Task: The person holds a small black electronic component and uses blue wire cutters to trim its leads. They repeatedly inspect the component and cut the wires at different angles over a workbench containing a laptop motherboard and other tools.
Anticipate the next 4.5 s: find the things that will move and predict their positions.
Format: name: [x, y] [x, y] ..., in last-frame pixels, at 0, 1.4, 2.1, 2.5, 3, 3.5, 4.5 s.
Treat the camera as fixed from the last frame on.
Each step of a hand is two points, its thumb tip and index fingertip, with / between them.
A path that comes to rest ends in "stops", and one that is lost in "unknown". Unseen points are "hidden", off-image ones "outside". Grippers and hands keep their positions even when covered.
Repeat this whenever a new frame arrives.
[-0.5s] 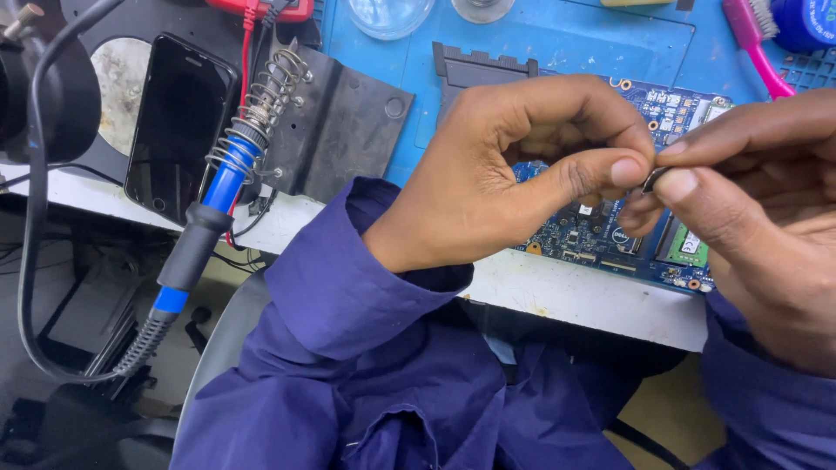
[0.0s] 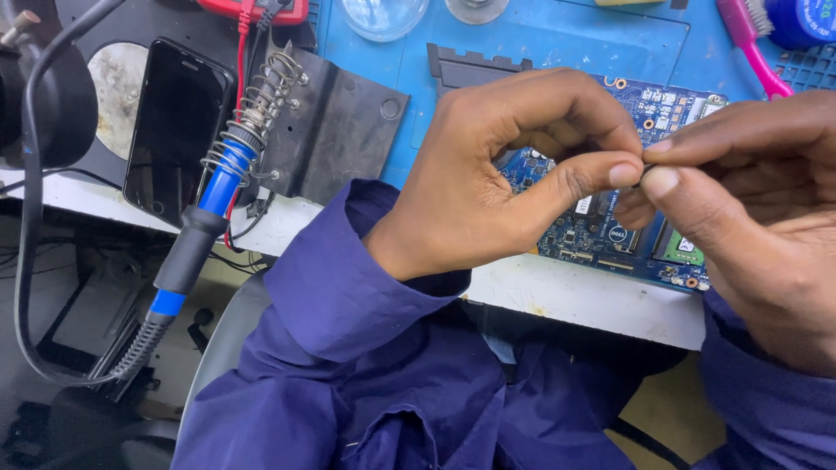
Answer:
small black electronic component: [645, 170] [648, 170] [638, 172] [643, 170] [635, 173] [648, 161] [668, 143]
left hand: [641, 161]/[632, 159] [629, 165]/[638, 174] [618, 171]/[619, 183] [624, 168]/[630, 179] [619, 174]/[617, 185] [640, 182]/[632, 171] [634, 158]/[638, 134]
right hand: [648, 172]/[669, 148] [659, 162]/[670, 137] [649, 163]/[671, 141] [655, 163]/[671, 139] [648, 164]/[673, 145] [659, 151]/[681, 136] [654, 160]/[699, 140]

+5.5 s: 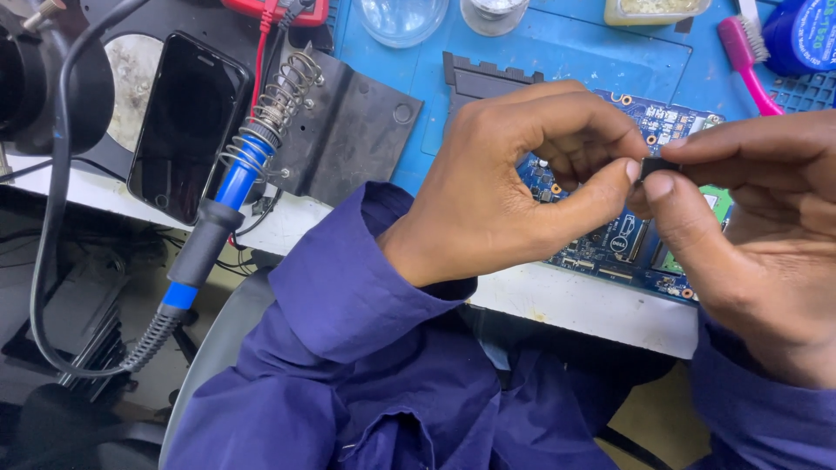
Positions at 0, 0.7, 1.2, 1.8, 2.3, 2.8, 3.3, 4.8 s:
small black electronic component: [657, 167] [637, 176] [645, 179] [636, 183] [649, 175] [637, 176] [663, 162] hidden
left hand: [629, 167]/[639, 162] [616, 179]/[630, 175] [630, 178]/[638, 177] [619, 180]/[630, 186] [628, 181]/[640, 173] [618, 179]/[627, 175] [639, 163]/[648, 143] [488, 266]/[471, 219]
right hand: [649, 174]/[693, 144] [646, 184]/[672, 156] [653, 186]/[676, 160] [649, 192]/[680, 161] [654, 182]/[679, 156] [647, 182]/[673, 159] [669, 189]/[681, 141] [582, 34]/[544, 60]

